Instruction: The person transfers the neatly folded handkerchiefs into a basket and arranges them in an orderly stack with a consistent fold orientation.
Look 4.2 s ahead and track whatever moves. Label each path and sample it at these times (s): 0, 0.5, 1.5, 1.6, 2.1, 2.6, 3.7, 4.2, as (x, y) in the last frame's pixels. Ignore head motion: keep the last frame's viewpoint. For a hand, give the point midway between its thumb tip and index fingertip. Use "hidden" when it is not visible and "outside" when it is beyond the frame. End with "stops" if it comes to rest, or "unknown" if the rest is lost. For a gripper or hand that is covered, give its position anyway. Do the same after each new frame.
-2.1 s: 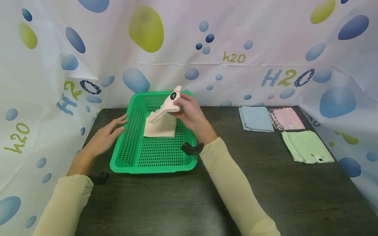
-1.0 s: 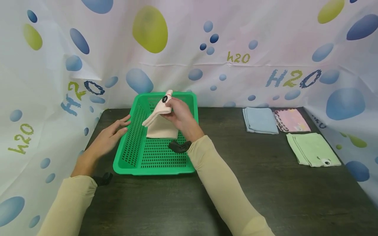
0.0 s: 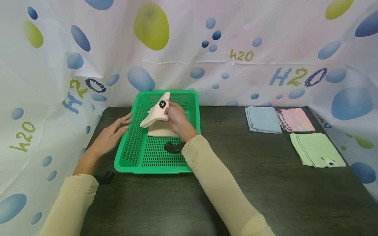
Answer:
cream folded handkerchief with black emblem: (157, 111) (160, 120) (162, 123) stops
right hand: (165, 107) (165, 114) (168, 110) (166, 109) (154, 110) (152, 107) unknown

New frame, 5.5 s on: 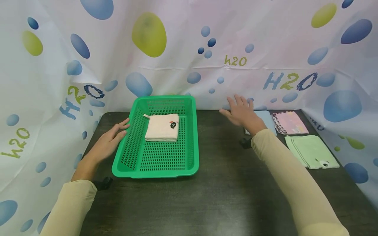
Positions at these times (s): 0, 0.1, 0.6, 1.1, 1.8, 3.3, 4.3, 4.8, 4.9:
light blue folded handkerchief: (265, 120) (265, 120) (265, 120) (265, 120) (255, 121) (255, 121) (253, 118) (253, 116) (252, 115)
right hand: (224, 102) (226, 103) (236, 106) (248, 111) (258, 118) (262, 121) (261, 116) (260, 111) (260, 110)

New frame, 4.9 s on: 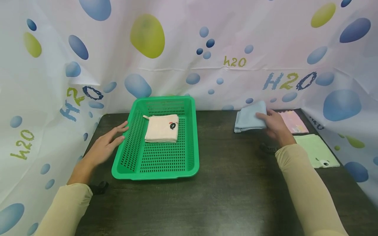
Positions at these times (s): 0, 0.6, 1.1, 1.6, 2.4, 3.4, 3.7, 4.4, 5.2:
light blue folded handkerchief: (251, 117) (250, 112) (247, 108) (240, 103) (218, 96) (190, 95) (188, 97) (176, 101) (165, 107)
right hand: (260, 110) (259, 103) (257, 98) (249, 94) (226, 87) (199, 87) (196, 88) (183, 92) (173, 100)

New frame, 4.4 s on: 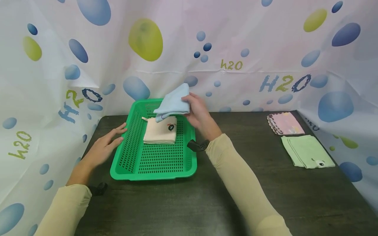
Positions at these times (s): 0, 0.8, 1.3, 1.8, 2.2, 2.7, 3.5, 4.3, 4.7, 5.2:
light blue folded handkerchief: (174, 103) (164, 109) (160, 113) (156, 115) (154, 119) (156, 123) (154, 123) (157, 123) stops
right hand: (181, 94) (171, 102) (166, 106) (164, 111) (162, 115) (165, 119) (158, 117) (162, 97) unknown

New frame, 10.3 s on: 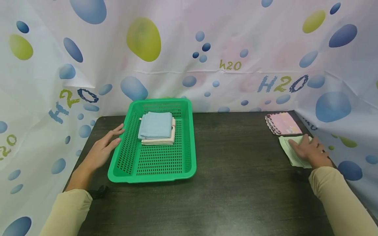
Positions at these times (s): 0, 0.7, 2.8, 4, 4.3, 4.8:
light green folded handkerchief: (301, 151) (298, 151) (295, 147) (287, 130) (284, 128) (275, 123)
right hand: (301, 137) (301, 138) (309, 140) (297, 121) (293, 119) (283, 113)

